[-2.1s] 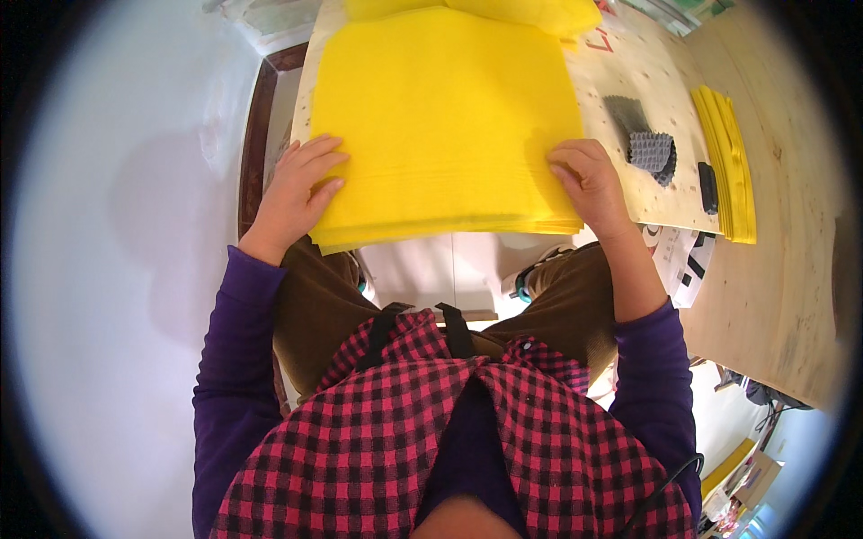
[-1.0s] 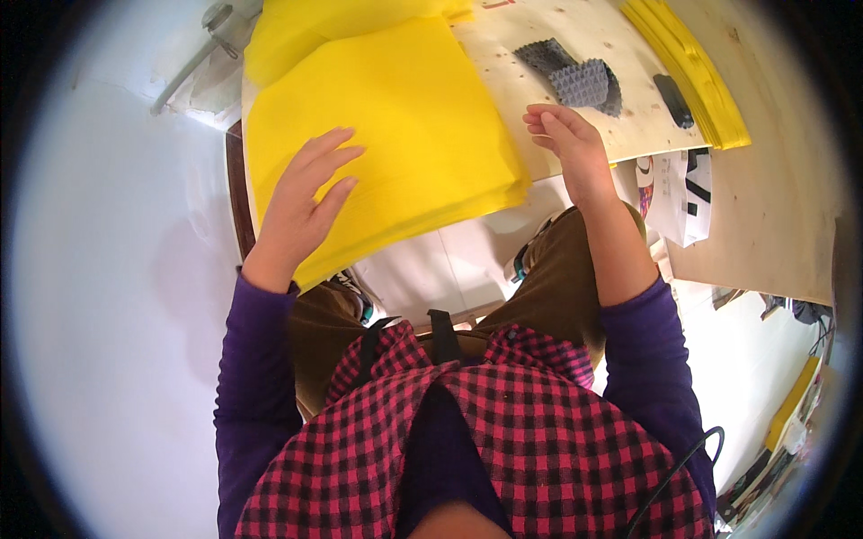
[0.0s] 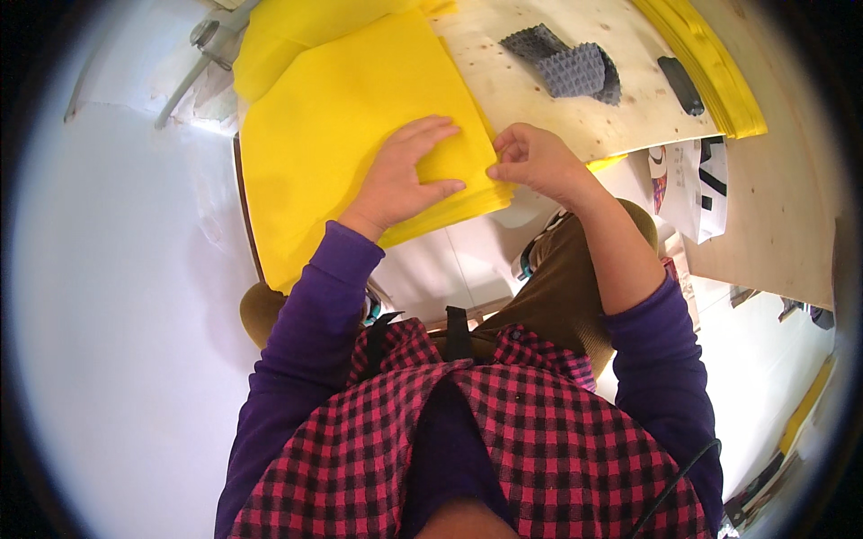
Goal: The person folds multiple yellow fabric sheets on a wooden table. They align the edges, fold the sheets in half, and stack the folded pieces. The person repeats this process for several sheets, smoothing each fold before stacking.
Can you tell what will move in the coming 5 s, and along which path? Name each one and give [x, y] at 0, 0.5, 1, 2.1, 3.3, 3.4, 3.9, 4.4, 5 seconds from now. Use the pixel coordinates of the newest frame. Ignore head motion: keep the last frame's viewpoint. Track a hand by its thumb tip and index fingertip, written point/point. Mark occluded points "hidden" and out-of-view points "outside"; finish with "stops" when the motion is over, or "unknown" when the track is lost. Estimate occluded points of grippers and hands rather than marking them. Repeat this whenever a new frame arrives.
left hand: [456, 185]/[455, 130] [460, 182]/[457, 132] [451, 168]/[453, 130] [442, 155]/[449, 131] [447, 157]/[454, 128] unknown
right hand: [492, 174]/[496, 152] [491, 158]/[497, 134] [473, 136]/[472, 127] [508, 168]/[496, 145] [491, 150]/[487, 146] [492, 152]/[485, 149] [483, 137]/[482, 139] [484, 134]/[482, 129] [483, 148]/[488, 144]

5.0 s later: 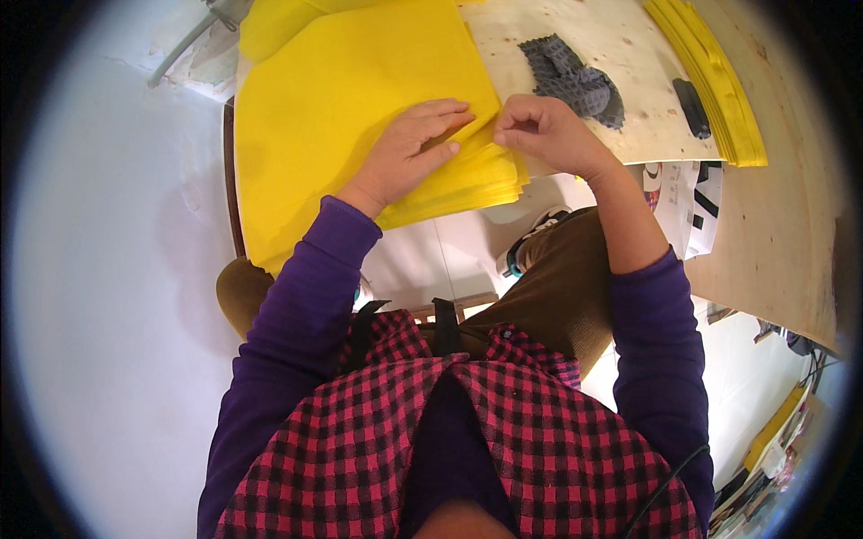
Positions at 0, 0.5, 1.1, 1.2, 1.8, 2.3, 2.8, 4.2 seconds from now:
left hand: [456, 148]/[467, 116] [466, 173]/[468, 119] [449, 155]/[466, 118] [446, 150]/[459, 120] [444, 144]/[454, 121] [444, 143]/[451, 124] [453, 163]/[465, 121] [444, 142]/[452, 120]
right hand: [497, 139]/[501, 136] [489, 127]/[494, 127] [503, 137]/[503, 129] [509, 149]/[507, 134] [507, 162]/[506, 147] [500, 152]/[504, 148] [486, 131]/[491, 124] [504, 158]/[505, 149]

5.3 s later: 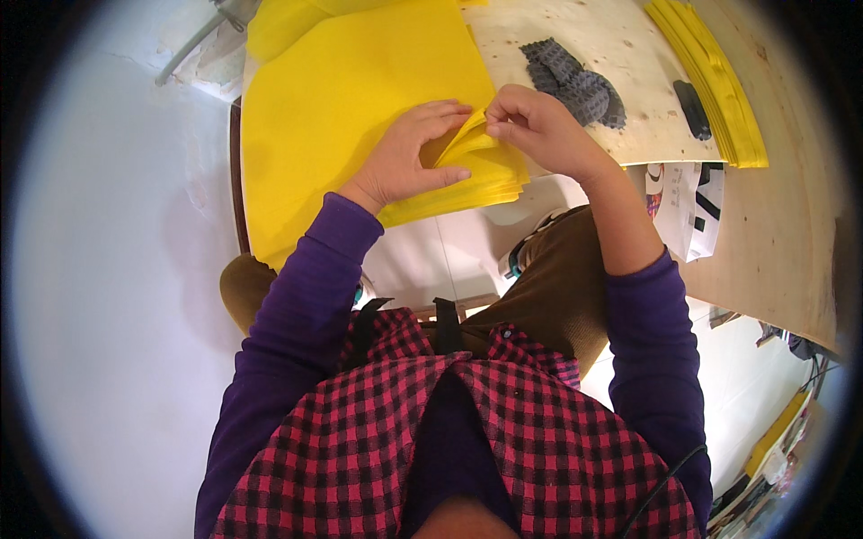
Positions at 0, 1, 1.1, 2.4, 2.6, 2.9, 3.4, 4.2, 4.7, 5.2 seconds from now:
left hand: [463, 168]/[467, 120] [446, 145]/[456, 123] stops
right hand: [492, 128]/[501, 125] [507, 113]/[507, 76] [509, 111]/[509, 77] [517, 152]/[515, 138] [503, 161]/[502, 151] [498, 145]/[505, 140] [493, 137]/[502, 132] [486, 130]/[493, 124] [494, 135]/[487, 116] [485, 113]/[485, 100]

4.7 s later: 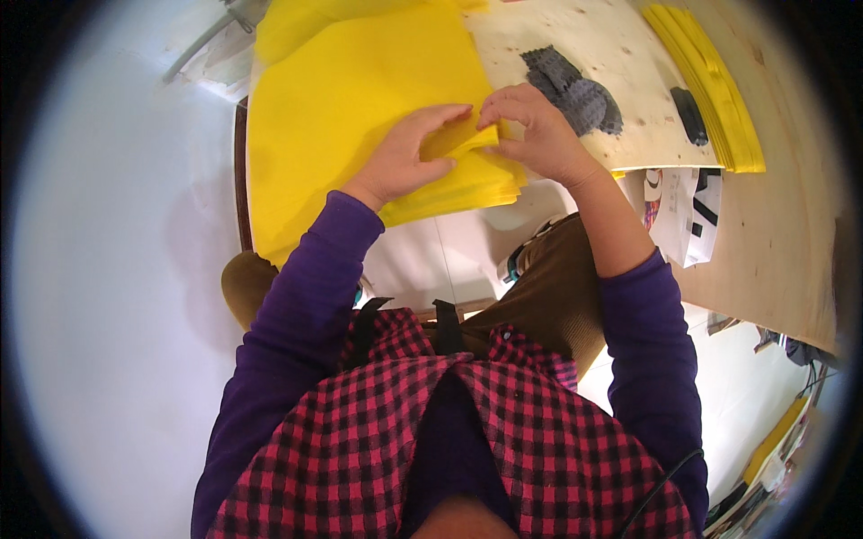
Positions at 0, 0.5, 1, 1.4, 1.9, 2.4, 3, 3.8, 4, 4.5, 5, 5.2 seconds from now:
bunch of yellow fabric sheets: [371, 108] [358, 102] [341, 114] [332, 130] [327, 129] [336, 146] [339, 152] [344, 153] [341, 154] [345, 148] [306, 151] [306, 143]
left hand: [450, 162]/[465, 111] [395, 180]/[398, 124] [274, 227]/[275, 192] [270, 232]/[280, 204] [266, 233]/[270, 205] [273, 247]/[276, 225] [278, 261]/[279, 235] [287, 262]/[283, 229] [288, 259]/[281, 226] [291, 261]/[283, 230] [292, 264]/[286, 239] [292, 267]/[286, 240]
right hand: [494, 139]/[487, 121] [484, 118]/[485, 105] [499, 123]/[497, 112] [511, 146]/[496, 132] [514, 135]/[500, 125] [535, 166]/[518, 153] [559, 169]/[531, 142] [517, 116]/[522, 105] [513, 121]/[517, 106] [521, 121]/[533, 100] outside outside

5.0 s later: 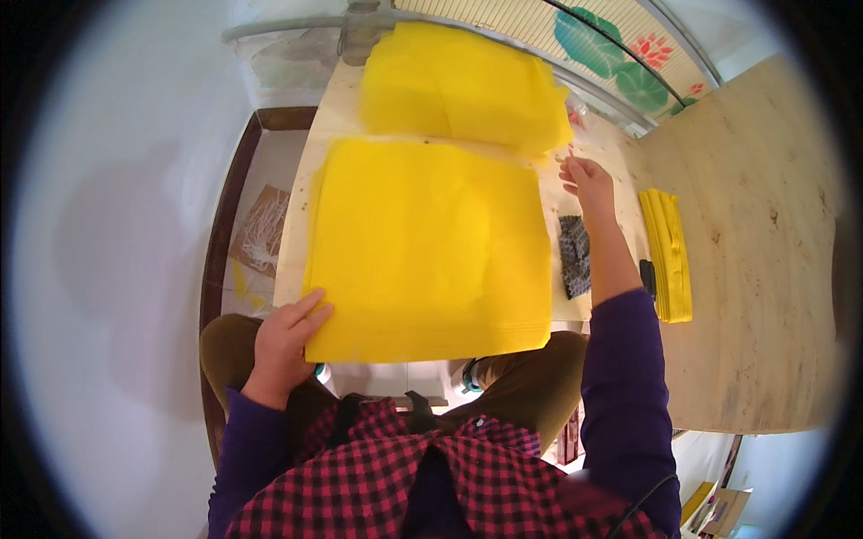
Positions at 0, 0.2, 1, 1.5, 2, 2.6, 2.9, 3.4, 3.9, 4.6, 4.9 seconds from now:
bunch of yellow fabric sheets: [431, 249] [429, 237] [418, 237] [418, 262] [420, 292] [434, 296] [440, 302] [474, 365] stops
thin yellow fabric sheet: [465, 84] [465, 84] [488, 91] [539, 30] [481, 79] [452, 250] [450, 240] [462, 254] [493, 245] [470, 145] [456, 187]
left hand: [320, 335]/[328, 308] [318, 338]/[327, 309] [313, 341]/[328, 311] [313, 332]/[331, 303] [308, 323]/[325, 298] [306, 325]/[323, 300] [301, 330]/[320, 304] [334, 363]/[334, 326] [491, 286]/[457, 208] [251, 144]/[333, 86] [280, 163]/[383, 127]
right hand: [570, 160]/[566, 160] [558, 125]/[557, 132] [599, 55]/[602, 61] outside [696, 98]/[681, 97] [570, 242]/[563, 239] [576, 253]/[569, 250] [595, 243]/[586, 241] [642, 211]/[630, 204] [625, 275]/[643, 219] [616, 256]/[642, 203]

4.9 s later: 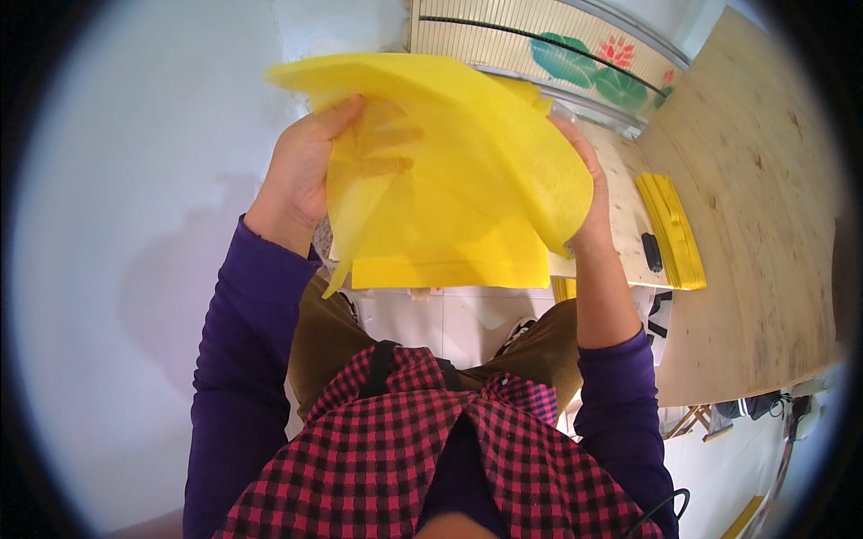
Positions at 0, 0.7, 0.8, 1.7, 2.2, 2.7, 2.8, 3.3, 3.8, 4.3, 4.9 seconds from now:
thin yellow fabric sheet: [445, 151] [439, 219] [453, 225] [451, 213] [480, 227] [480, 239] [479, 227] [469, 210] [461, 220] [468, 217] [467, 207]
left hand: [353, 100]/[388, 95] [339, 158]/[364, 142] [351, 157]/[374, 145] [364, 146]/[383, 140] [382, 165]/[399, 173] [392, 227]/[393, 232] [389, 201]/[391, 207] [397, 154]/[397, 157] [402, 166]/[400, 164] [493, 188]/[489, 199] [523, 200]/[496, 188]
right hand: [539, 158]/[550, 125] [596, 151]/[593, 139] [583, 148]/[579, 136] [551, 165]/[548, 132] [583, 172]/[571, 157] [564, 202]/[559, 200] [569, 203]/[566, 199] [549, 253]/[553, 247] [563, 237]/[573, 228] [545, 247]/[560, 227] [545, 249]/[558, 226]

